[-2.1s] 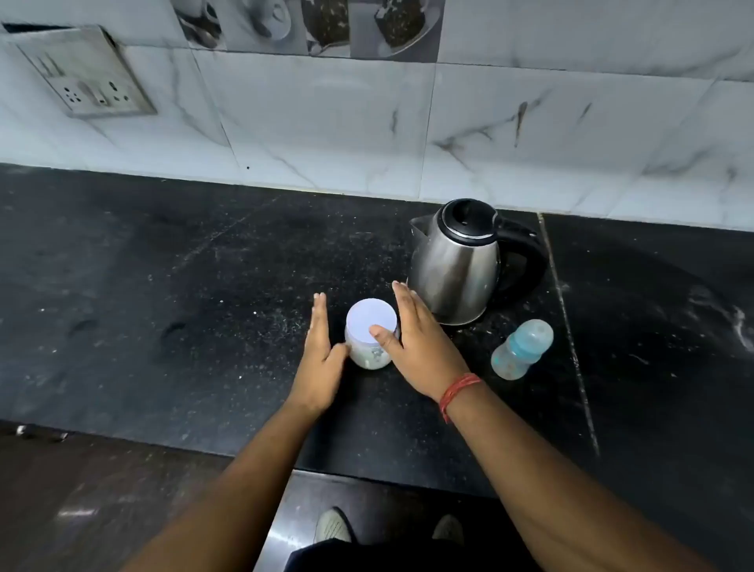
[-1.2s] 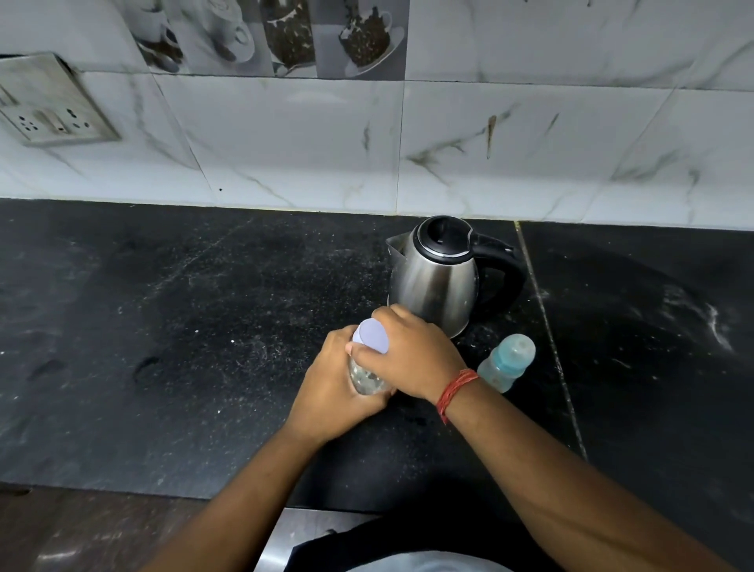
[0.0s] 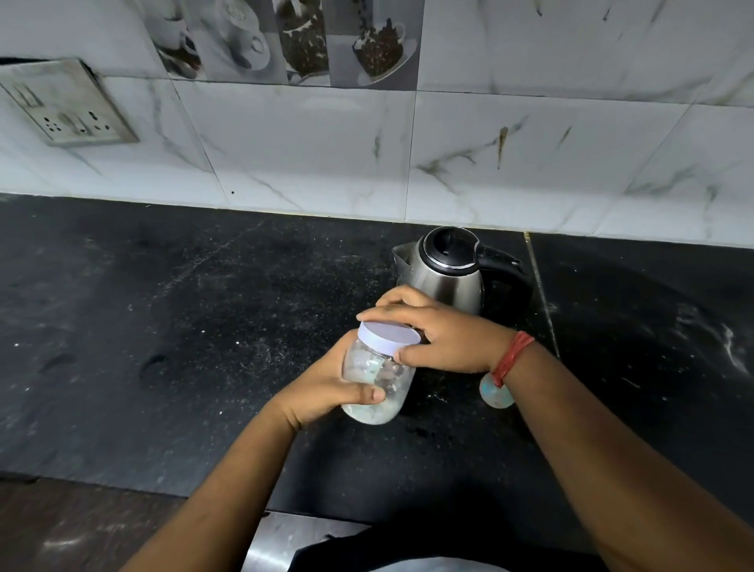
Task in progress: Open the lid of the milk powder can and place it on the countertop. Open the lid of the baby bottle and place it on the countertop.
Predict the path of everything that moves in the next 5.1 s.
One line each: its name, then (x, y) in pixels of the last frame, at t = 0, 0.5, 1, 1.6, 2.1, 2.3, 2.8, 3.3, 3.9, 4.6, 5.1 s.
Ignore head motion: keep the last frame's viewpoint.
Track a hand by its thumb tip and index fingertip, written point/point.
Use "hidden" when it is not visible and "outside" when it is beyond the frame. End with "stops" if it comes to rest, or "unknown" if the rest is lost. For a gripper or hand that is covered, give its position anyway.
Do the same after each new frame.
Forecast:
clear milk powder jar: (378, 382) (379, 377) (380, 378) (378, 378) (364, 370) (342, 362) stops
lavender jar lid: (389, 336) (390, 335) (390, 335) (388, 337) (409, 355) (402, 368) (393, 378) (397, 373) stops
clear baby bottle: (498, 390) (498, 390) (498, 390) (498, 390) (498, 390) (498, 390) (498, 390) (498, 390) (508, 388) (450, 387) (429, 381)
clear bottle cap: (523, 364) (523, 364) (523, 364) (523, 364) (523, 364) (523, 364) (523, 364) (523, 364) (523, 364) (488, 356) (523, 342)
blue bottle ring with nipple: (513, 374) (513, 374) (513, 374) (513, 374) (513, 374) (513, 374) (513, 374) (513, 374) (515, 372) (465, 369) (447, 358)
small mint green scoop: (377, 369) (373, 369) (375, 371) (374, 375) (371, 369) (347, 360) stops
left hand: (385, 395)/(384, 338) (391, 397)/(380, 334) (391, 400)/(380, 334) (391, 405)/(380, 332) (373, 412)/(357, 340) (357, 397)/(331, 339) (349, 400)/(324, 339) (369, 353)/(341, 288) (470, 402)/(466, 345) (462, 403)/(451, 359) (446, 402)/(440, 355)
right hand: (399, 355)/(359, 320) (378, 356)/(373, 313) (376, 354)/(376, 296) (370, 357)/(370, 299) (401, 380)/(381, 322) (388, 391)/(402, 350) (386, 409)/(404, 378) (416, 361)/(431, 336) (502, 380)/(515, 355) (452, 345)/(474, 359) (499, 324)/(503, 328)

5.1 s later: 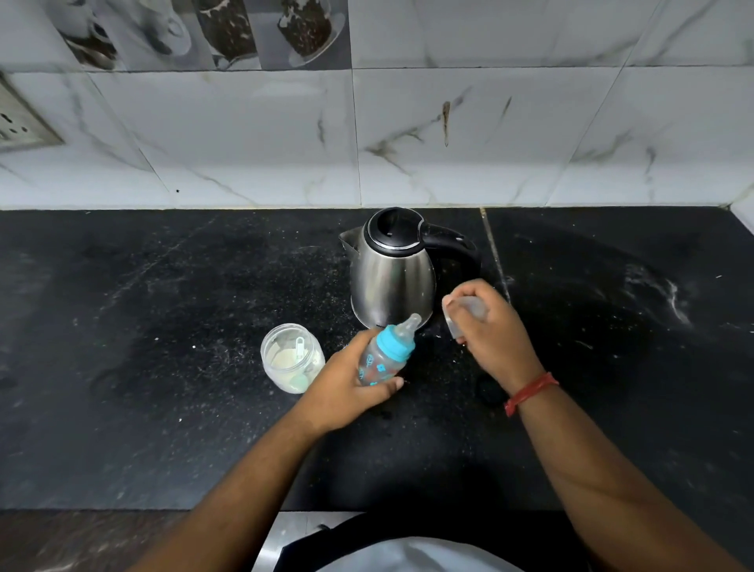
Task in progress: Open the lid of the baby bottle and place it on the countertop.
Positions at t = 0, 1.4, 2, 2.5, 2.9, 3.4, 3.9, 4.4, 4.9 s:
clear baby bottle: (379, 364) (408, 344) (403, 341) (393, 342) (390, 343) (390, 347) (390, 346) (407, 350) (411, 352)
clear bottle cap: (465, 316) (483, 362) stops
blue bottle ring with nipple: (398, 340) (425, 305) (413, 293) (401, 299) (398, 302) (401, 305) (437, 290) (452, 351) (448, 360)
left hand: (401, 383)/(392, 338) (433, 355)/(417, 312) (421, 359)/(420, 333) (414, 361)/(415, 329) (412, 362)/(413, 327) (410, 367)/(414, 327) (412, 364)/(401, 318) (420, 369)/(409, 333) (417, 372)/(410, 342)
right hand: (445, 301)/(450, 304) (389, 308)/(389, 305) (403, 310)/(398, 269) (406, 313)/(403, 270) (403, 313)/(398, 274) (400, 321)/(401, 271) (432, 308)/(430, 274) (443, 365)/(451, 338) (442, 372)/(449, 340)

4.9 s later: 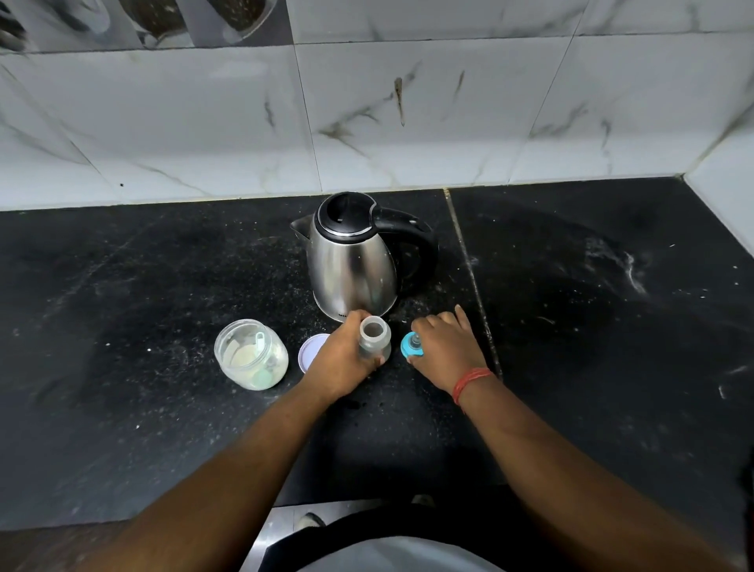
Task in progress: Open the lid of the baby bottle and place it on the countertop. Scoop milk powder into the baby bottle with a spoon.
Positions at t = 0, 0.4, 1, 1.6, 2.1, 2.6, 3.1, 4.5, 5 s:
clear milk powder jar: (252, 355) (252, 355) (252, 355) (248, 356) (265, 338) (281, 331) (278, 337) (263, 336) (250, 342)
clear baby bottle: (373, 340) (350, 345) stops
small mint green scoop: (260, 351) (260, 351) (260, 351) (250, 348) (259, 345) (268, 341) (278, 337) (272, 328) (270, 321)
left hand: (381, 359)/(373, 329) (364, 357)/(338, 305) (257, 367)/(208, 311) (270, 380)/(240, 326) (291, 364)/(267, 307) (305, 362)/(278, 303) (303, 361)/(262, 303) (288, 361)/(247, 310) (271, 363)/(235, 318)
right hand: (408, 357)/(414, 324) (416, 328)/(417, 289) (282, 352)/(274, 310) (274, 367)/(261, 331) (294, 359)/(284, 350) (295, 348)/(292, 332) (316, 386)/(294, 343) (295, 315)/(287, 318) (295, 311)/(289, 312)

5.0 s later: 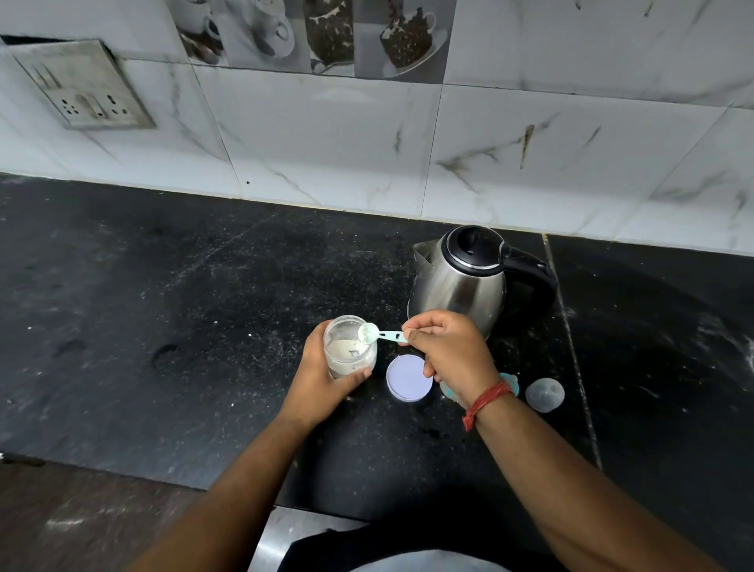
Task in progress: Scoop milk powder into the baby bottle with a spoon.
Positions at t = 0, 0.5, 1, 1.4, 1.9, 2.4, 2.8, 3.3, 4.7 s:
clear baby bottle: (451, 390) (451, 390) (451, 390) (466, 375) (465, 366) (453, 357) (448, 352) (456, 352) (471, 376)
small mint green scoop: (383, 335) (405, 325) (478, 337) (518, 350) (519, 347) (492, 343) (478, 340) (491, 336) (452, 318)
left hand: (367, 374)/(344, 324) (362, 361)/(324, 308) (449, 365)/(431, 313) (476, 396)/(464, 350) (476, 382)/(473, 343) (469, 374)/(460, 331) (468, 367)/(455, 326) (476, 367)/(463, 325) (409, 355)/(387, 316)
right hand: (410, 331)/(405, 330) (435, 328)/(430, 327) (505, 342)/(502, 340) (544, 356)/(542, 354) (545, 353)/(541, 349) (515, 347)/(506, 339) (513, 349)/(493, 339) (532, 342)/(512, 333) (472, 317)/(467, 309)

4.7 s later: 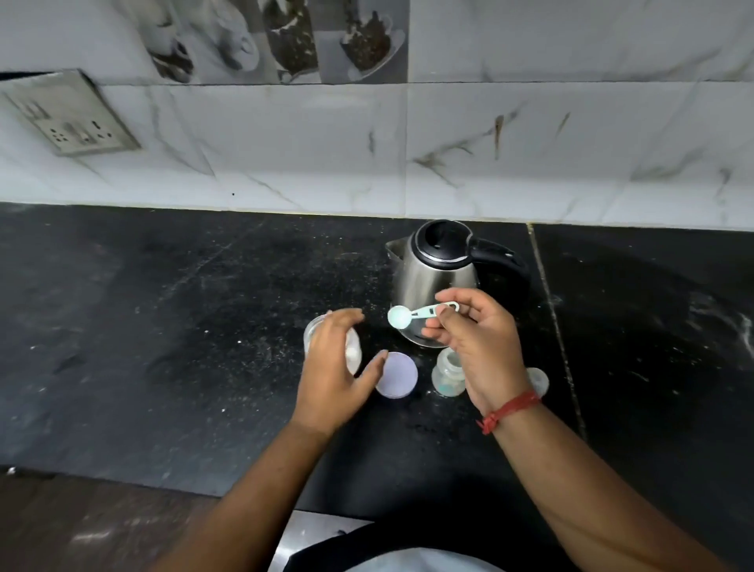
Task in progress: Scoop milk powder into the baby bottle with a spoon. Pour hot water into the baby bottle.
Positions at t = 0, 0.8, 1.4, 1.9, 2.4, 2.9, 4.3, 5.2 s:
clear baby bottle: (450, 372) (450, 372) (450, 372) (453, 369) (453, 363) (412, 325) (370, 310) (374, 307)
small mint green scoop: (419, 313) (329, 340) (338, 341) (346, 342) (346, 342) (346, 342) hidden hidden
steel electric kettle: (439, 278) (439, 278) (439, 278) (439, 278) (441, 282) (444, 276) (483, 304) (473, 277)
left hand: (383, 351)/(360, 314) (340, 359)/(317, 318) (415, 341)/(405, 304) (466, 389)/(454, 346) (461, 381)/(462, 351) (433, 337)/(419, 301) (386, 322)/(372, 283) (393, 320)/(376, 279)
right hand: (441, 311)/(436, 303) (336, 322)/(332, 319) (461, 272)/(463, 262) (516, 290)/(533, 264) (490, 290)/(490, 271) (495, 285)/(497, 256) (535, 259)/(542, 245) (509, 198)/(503, 191)

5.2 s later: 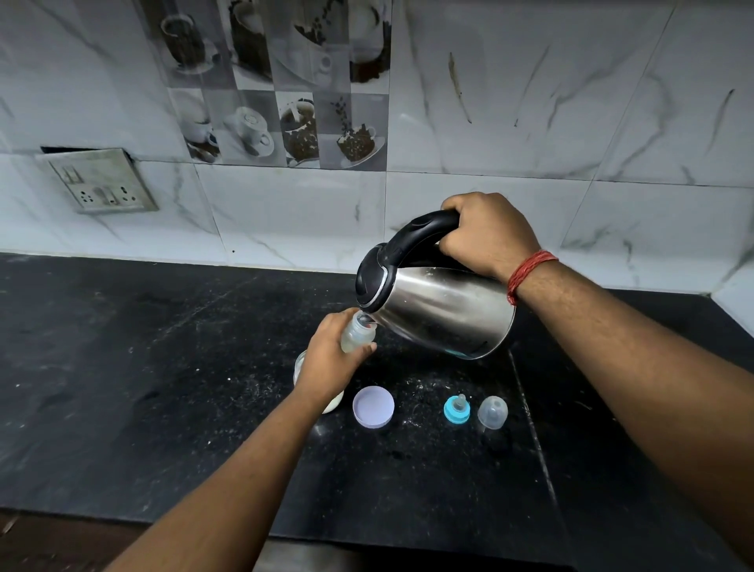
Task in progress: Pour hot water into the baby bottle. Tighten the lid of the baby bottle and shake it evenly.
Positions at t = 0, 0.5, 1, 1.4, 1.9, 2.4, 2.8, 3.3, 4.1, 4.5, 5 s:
clear baby bottle: (358, 333) (356, 327) (361, 319) (364, 317) (365, 317) (365, 319) (365, 321) (356, 329) (372, 326) (389, 333) (407, 358)
steel electric kettle: (434, 300) (429, 288) (435, 277) (438, 273) (439, 272) (439, 272) (443, 281) (433, 299) (422, 310) stops
left hand: (374, 344)/(360, 311) (371, 340)/(359, 306) (375, 332)/(363, 300) (377, 329)/(367, 298) (380, 329)/(370, 298) (380, 332)/(370, 299) (380, 335)/(370, 304) (372, 338)/(363, 311) (384, 337)/(374, 310) (401, 345)/(394, 315) (418, 370)/(415, 340)
right hand: (455, 243)/(451, 239) (449, 233)/(444, 230) (453, 224)/(449, 222) (457, 222)/(450, 220) (456, 218)/(443, 214) (456, 220)/(441, 217) (465, 233)/(459, 230) (475, 286)/(472, 274) (462, 324)/(461, 300) (477, 361)/(481, 342) (454, 408)/(450, 367)

